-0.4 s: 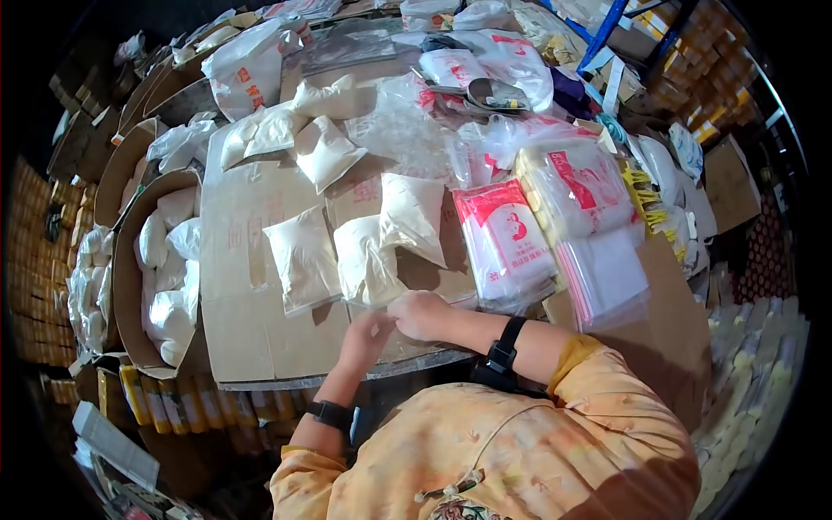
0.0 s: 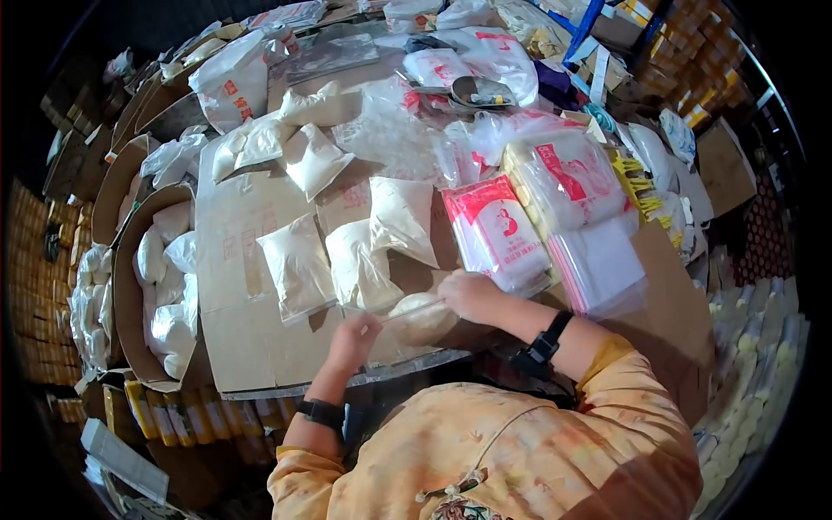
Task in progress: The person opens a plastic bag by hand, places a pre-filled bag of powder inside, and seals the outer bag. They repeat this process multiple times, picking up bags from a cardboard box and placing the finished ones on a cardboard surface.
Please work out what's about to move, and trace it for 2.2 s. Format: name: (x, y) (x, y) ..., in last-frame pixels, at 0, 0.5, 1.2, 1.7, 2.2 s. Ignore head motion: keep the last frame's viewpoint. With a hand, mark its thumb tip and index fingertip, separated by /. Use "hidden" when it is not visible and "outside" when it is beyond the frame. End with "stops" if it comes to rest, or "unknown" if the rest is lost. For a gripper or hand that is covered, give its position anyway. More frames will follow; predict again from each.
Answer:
left hand: (378, 328)/(375, 327) (415, 324)/(414, 315) (412, 327)/(412, 320) (375, 336)/(372, 332) (390, 336)/(384, 331)
right hand: (446, 301)/(448, 298) (471, 307)/(473, 304) (453, 311)/(448, 308) (437, 314)/(438, 311) (443, 311)/(445, 311)

